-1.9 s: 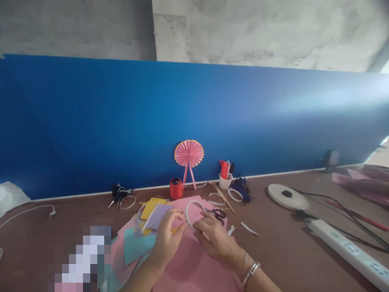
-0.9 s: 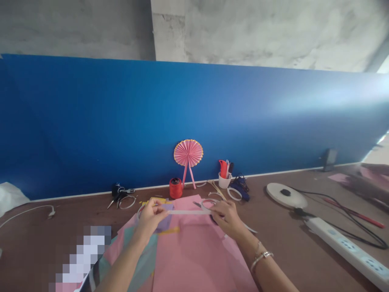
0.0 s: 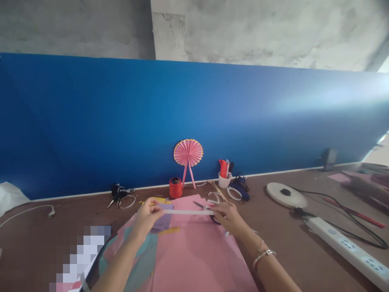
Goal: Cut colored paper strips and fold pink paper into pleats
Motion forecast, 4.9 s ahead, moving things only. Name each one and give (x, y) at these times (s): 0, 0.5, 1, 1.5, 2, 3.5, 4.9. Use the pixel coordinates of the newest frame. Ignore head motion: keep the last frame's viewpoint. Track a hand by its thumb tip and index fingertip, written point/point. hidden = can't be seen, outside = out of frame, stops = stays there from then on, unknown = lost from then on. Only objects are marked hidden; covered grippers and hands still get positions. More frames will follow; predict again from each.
white tape roll: (216, 209) (216, 209) (216, 210) (216, 209) (216, 209) (217, 211) (239, 205)
white tape strip: (188, 212) (188, 213) (188, 214) (188, 214) (188, 214) (187, 222) (170, 229)
left hand: (165, 210)/(158, 206) (165, 210)/(158, 207) (165, 213)/(158, 208) (165, 213)/(158, 209) (165, 213)/(158, 208) (163, 228)/(163, 219) (156, 226)/(159, 216)
right hand: (216, 212)/(206, 211) (216, 212)/(207, 210) (215, 213)/(208, 212) (217, 212)/(207, 210) (217, 213)/(208, 210) (216, 215)/(210, 216) (215, 215)/(221, 223)

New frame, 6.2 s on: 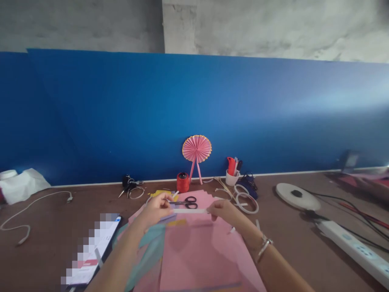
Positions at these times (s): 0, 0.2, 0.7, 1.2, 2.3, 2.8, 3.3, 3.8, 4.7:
white tape strip: (190, 211) (190, 216) (188, 226) (188, 227) (188, 228) (188, 228) (188, 228) (188, 228) (191, 227)
left hand: (175, 211)/(173, 202) (172, 218)/(172, 208) (164, 226)/(167, 221) (161, 230)/(167, 221) stops
right hand: (207, 209)/(209, 216) (211, 217)/(209, 218) (210, 222)/(205, 214) (211, 224)/(206, 216) (210, 224)/(206, 217) (210, 224)/(206, 217) (210, 224)/(206, 217) (210, 224)/(206, 217) (218, 225)/(212, 219)

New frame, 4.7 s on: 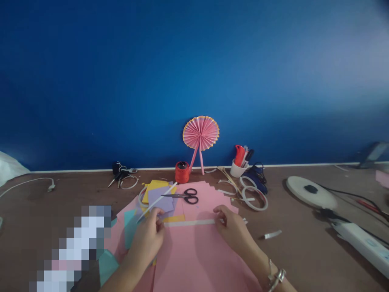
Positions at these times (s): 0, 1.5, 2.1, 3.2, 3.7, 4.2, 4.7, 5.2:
white tape strip: (190, 222) (192, 223) (189, 219) (191, 211) (193, 212) (195, 213) (194, 200) (199, 194)
pink paper sheet with purple and yellow edge: (196, 258) (196, 258) (196, 258) (188, 242) (193, 244) (194, 244) (200, 233) (195, 219)
left hand: (157, 226)/(163, 216) (156, 226)/(163, 217) (164, 223)/(169, 213) (164, 212)/(159, 200) (170, 217)/(174, 213) (173, 212)/(172, 224) (183, 197)/(183, 205) (178, 190)/(178, 198)
right hand: (221, 221)/(214, 213) (228, 220)/(221, 210) (218, 223)/(209, 218) (216, 219)/(221, 225) (221, 214)/(220, 221) (222, 204)/(218, 201) (204, 205)/(206, 210) (240, 187)/(240, 192)

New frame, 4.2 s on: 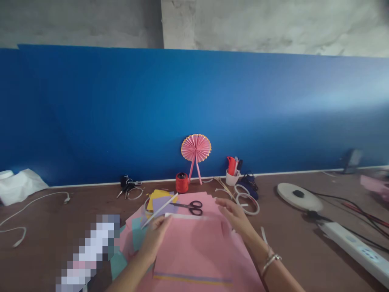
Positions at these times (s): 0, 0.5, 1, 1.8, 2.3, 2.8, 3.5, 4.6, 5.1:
white tape strip: (193, 217) (192, 205) (196, 197) (190, 201) (188, 200) hidden hidden (258, 190) (256, 201)
pink paper sheet with purple and yellow edge: (194, 247) (199, 236) (193, 222) (200, 234) (194, 234) (194, 234) (194, 234) (185, 207) (184, 207)
left hand: (174, 215)/(173, 227) (182, 201)/(183, 209) (178, 195)/(178, 202) (187, 203)/(187, 206) (188, 202)/(189, 204) (188, 204)/(191, 206) (187, 204)/(190, 206) (166, 189)/(165, 191) (168, 188)/(167, 190)
right hand: (216, 208)/(214, 206) (200, 209)/(203, 214) (231, 192)/(232, 197) (198, 203)/(198, 208) (191, 200)/(188, 205) (192, 202)/(188, 207) (193, 203)/(188, 207) (266, 192)/(265, 192) (209, 190)/(204, 190)

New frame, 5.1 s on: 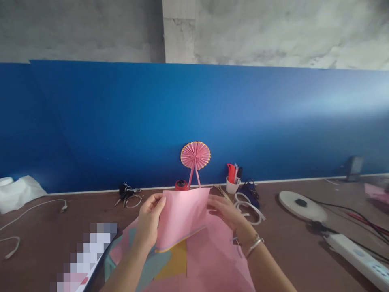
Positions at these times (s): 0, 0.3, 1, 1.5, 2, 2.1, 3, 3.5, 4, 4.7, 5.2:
black-handled scissors: hidden hidden (189, 216) (189, 216) (189, 216) (189, 216) (189, 216) (189, 216) (189, 216) (188, 216) (208, 207)
pink paper sheet with purple and yellow edge: (183, 216) (194, 232) (202, 259) (200, 257) (199, 255) (199, 254) (202, 257) (204, 263) (204, 263) (193, 271) (193, 271)
small purple paper square: (162, 214) (162, 214) (162, 214) (162, 214) (162, 214) (162, 214) (162, 214) (162, 214) (162, 214) (163, 220) (151, 203)
left hand: (167, 196)/(166, 197) (166, 208)/(164, 211) (169, 231)/(163, 231) (169, 230)/(163, 230) (167, 228)/(163, 229) (167, 227)/(162, 229) (168, 228)/(164, 230) (168, 237)/(169, 226) (167, 225)/(166, 223) (152, 218)/(153, 210) (144, 210)/(144, 208)
right hand: (209, 198)/(203, 198) (219, 213)/(214, 200) (220, 226)/(215, 210) (222, 227)/(216, 220) (220, 228)/(222, 225) (222, 226)/(225, 225) (224, 219)/(220, 221) (229, 237)/(218, 219) (227, 230)/(220, 217) (196, 218)/(192, 218) (211, 210)/(205, 204)

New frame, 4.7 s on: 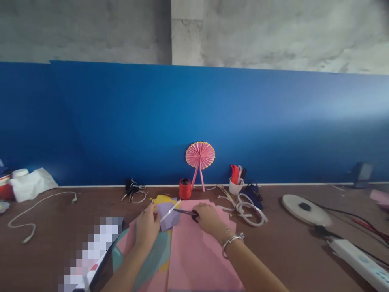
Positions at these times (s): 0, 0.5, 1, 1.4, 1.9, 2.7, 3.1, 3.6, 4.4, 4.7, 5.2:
black-handled scissors: (191, 213) (210, 206) (210, 213) (206, 213) (214, 205) (201, 216) (199, 217) (200, 217) (199, 210) (203, 208) (203, 214)
small purple paper square: (168, 216) (156, 199) (181, 210) (178, 224) (178, 224) (178, 224) (178, 224) (177, 217) (155, 206) stops
small yellow paper square: (162, 200) (162, 200) (162, 200) (162, 200) (153, 194) (175, 201) (162, 213) (152, 223) (181, 214) (188, 204) (178, 195)
left hand: (156, 214)/(157, 206) (149, 205)/(149, 204) (171, 219)/(176, 219) (155, 210)/(159, 203) (152, 198)/(151, 192) (167, 195)/(165, 188) unknown
right hand: (199, 216)/(195, 216) (214, 209)/(207, 203) (204, 210)/(203, 204) (201, 211)/(201, 205) (213, 202)/(211, 199) (201, 218)/(200, 212) (204, 224)/(198, 217) (205, 224)/(198, 219) (193, 215)/(194, 205) (196, 210)/(197, 202) (198, 219)/(196, 213)

